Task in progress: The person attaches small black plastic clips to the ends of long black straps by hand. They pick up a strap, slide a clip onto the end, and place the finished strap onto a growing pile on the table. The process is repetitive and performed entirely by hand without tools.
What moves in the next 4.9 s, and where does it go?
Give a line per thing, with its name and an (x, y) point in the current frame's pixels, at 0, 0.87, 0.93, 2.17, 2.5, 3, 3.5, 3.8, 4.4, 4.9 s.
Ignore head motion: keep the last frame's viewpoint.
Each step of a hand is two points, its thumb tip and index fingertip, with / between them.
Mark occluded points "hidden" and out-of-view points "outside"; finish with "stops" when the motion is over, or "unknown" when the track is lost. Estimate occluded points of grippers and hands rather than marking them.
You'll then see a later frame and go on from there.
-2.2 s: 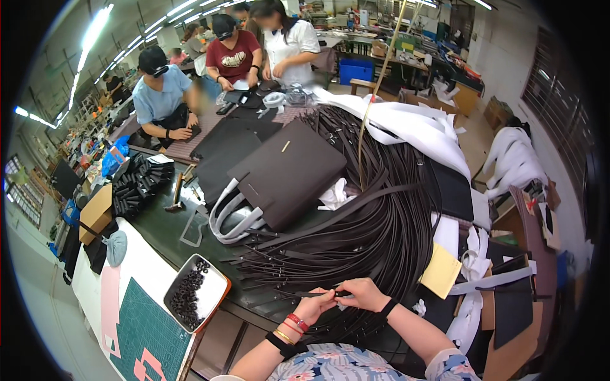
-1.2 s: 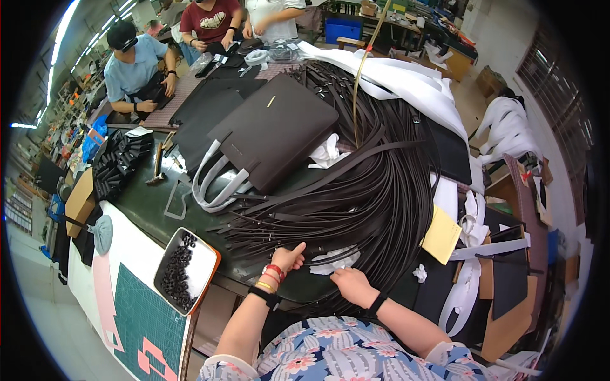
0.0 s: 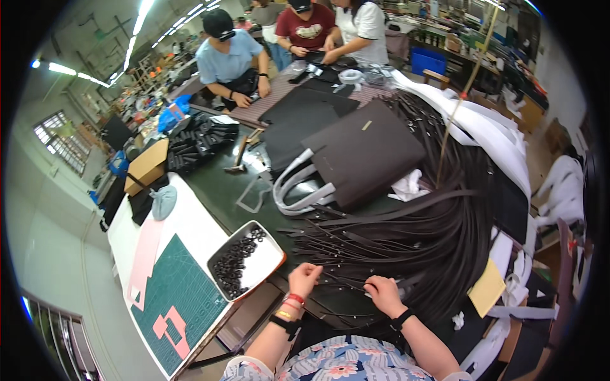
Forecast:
long black strap: (360, 285) (369, 293) (369, 294) (379, 296) (376, 296) (377, 301) (382, 303) (382, 299) stops
small black clip: hidden (288, 259) (316, 274) (366, 294) (368, 293) (374, 300) (376, 301) (381, 297) stops
left hand: (321, 266)/(317, 271) (286, 263)/(285, 259) (308, 275)/(310, 270) (362, 294)/(365, 289) (364, 297)/(364, 288) (371, 305)/(368, 299) (373, 303)/(368, 296) (367, 284)/(374, 295) (372, 303)/(370, 301) (376, 298)/(379, 296)
right hand: (366, 287)/(368, 286) (371, 302)/(374, 300) (372, 300)/(374, 299) (378, 302)/(381, 294) (377, 303)/(378, 296) (374, 308)/(373, 300) (379, 310)/(383, 302) (385, 305)/(390, 297) (387, 305)/(384, 295) (380, 305)/(380, 294)

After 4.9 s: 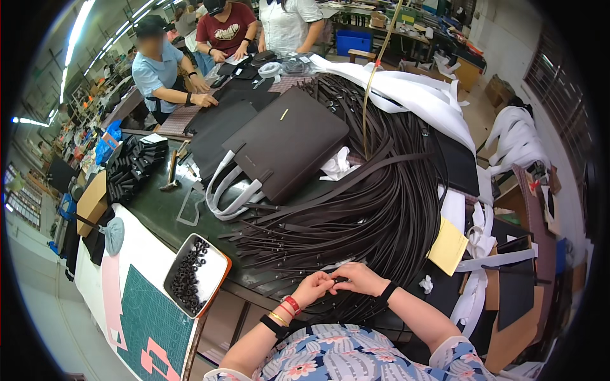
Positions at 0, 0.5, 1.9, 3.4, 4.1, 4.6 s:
long black strap: (341, 280) (344, 276) (344, 274) (326, 248) hidden hidden
long black strap: hidden hidden hidden (338, 302) (328, 302) (314, 308)
left hand: (331, 282)/(335, 280) (331, 281)/(334, 280) (339, 274)/(343, 274) (315, 264)/(322, 256) (311, 310)/(313, 307) (297, 301)/(296, 297)
right hand: (336, 289)/(333, 277) (341, 280)/(342, 275) (343, 281)/(339, 271) (341, 301)/(344, 299) (334, 304)/(332, 299) (317, 309)/(321, 305)

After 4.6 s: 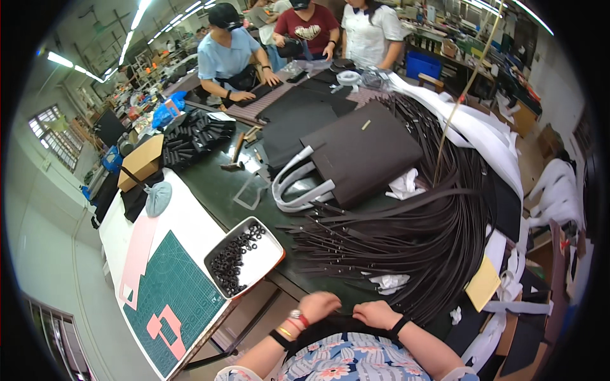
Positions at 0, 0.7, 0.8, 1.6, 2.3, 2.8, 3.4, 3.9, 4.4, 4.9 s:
long black strap: (351, 315) (353, 312) (353, 310) (363, 289) (363, 297) (365, 300) (377, 284) (365, 285) (368, 287) (371, 291)
small black clip: hidden hidden (248, 250) (349, 281) (351, 293) (356, 296) (374, 282) (362, 281) stops
left hand: (338, 305)/(336, 301) (253, 251)/(253, 247) (252, 250)/(251, 247) (343, 285)/(351, 276) (344, 293)/(352, 289) (349, 292)/(357, 290) (365, 283)/(367, 288) (358, 280)/(358, 287) stops
right hand: (354, 317)/(358, 314) (355, 314)/(354, 310) (355, 312)/(354, 307) (368, 297)/(368, 302) (369, 306)/(372, 309) (362, 309)/(365, 300) (371, 291)/(377, 272) (365, 291)/(368, 279) (367, 288)/(370, 280) (367, 293)/(370, 284)

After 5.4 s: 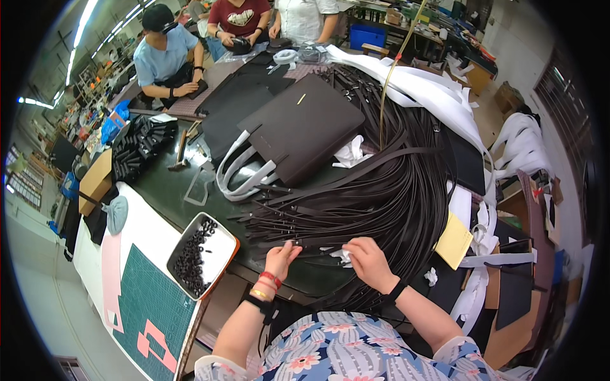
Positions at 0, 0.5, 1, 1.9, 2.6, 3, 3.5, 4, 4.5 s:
long black strap: hidden (332, 295) (334, 283) (321, 269) (334, 267) (337, 264) (336, 264) (329, 251) hidden
small black clip: hidden hidden hidden (295, 264) (316, 269) (332, 263) (332, 260) (318, 251) hidden
left hand: (288, 241)/(295, 246) (288, 260)/(293, 270) (213, 257)/(212, 256) (288, 265)/(295, 260) (309, 271)/(314, 263) (328, 267)/(331, 263) (328, 257)/(332, 263) (312, 246)/(313, 254) (282, 262)/(285, 263)
right hand: (350, 257)/(348, 247) (337, 297)/(337, 294) (337, 289)/(332, 283) (332, 274)/(334, 274) (339, 273)/(340, 263) (334, 271)/(334, 261) (333, 267)/(338, 260) (336, 267)/(334, 249) (329, 292)/(330, 290)

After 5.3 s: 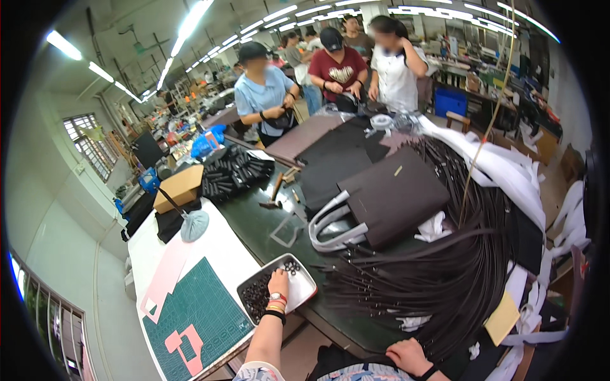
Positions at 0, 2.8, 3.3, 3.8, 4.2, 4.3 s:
long black strap: (389, 354) (404, 323) (401, 323) (400, 311) (391, 326) (395, 319)
small black clip: hidden (395, 322) (396, 320) (385, 309) (375, 323) hidden
left hand: (285, 278)/(286, 275) (390, 321)/(389, 322) (393, 319)/(388, 320) (378, 307)/(380, 309) (369, 319)/(375, 324) (369, 312)/(375, 312)
right hand: (388, 356)/(389, 355) (399, 328)/(399, 319) (396, 327)/(400, 319) (410, 317)/(413, 307) (403, 340)/(405, 338) (404, 339)/(405, 338)

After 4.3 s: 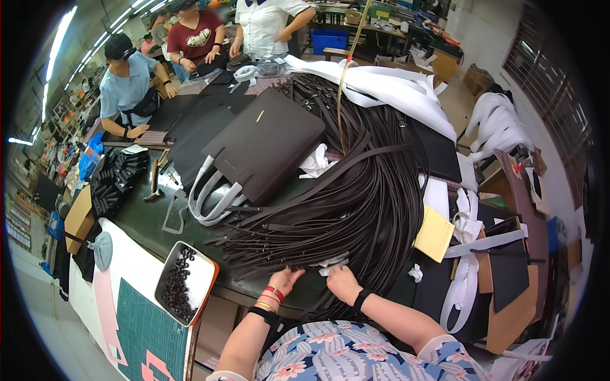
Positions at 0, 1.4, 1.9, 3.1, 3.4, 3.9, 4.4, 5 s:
long black strap: hidden hidden (331, 303) (312, 286) (316, 282) (315, 278) (310, 271) (315, 274)
small black clip: hidden hidden hidden hidden hidden (218, 268) (302, 268) (290, 269)
left hand: (288, 266)/(294, 265) (286, 261)/(292, 259) (286, 261)/(291, 258) (183, 290)/(180, 283) (192, 276)/(192, 272) (215, 270)/(216, 267) (298, 271)/(306, 264) (283, 272)/(290, 262)
right hand: (334, 284)/(335, 282) (335, 273)/(337, 271) (338, 304)/(341, 305) (323, 288)/(311, 284) (333, 291)/(314, 284) (318, 287)/(315, 277) (317, 279)/(309, 266) (324, 281)/(329, 284)

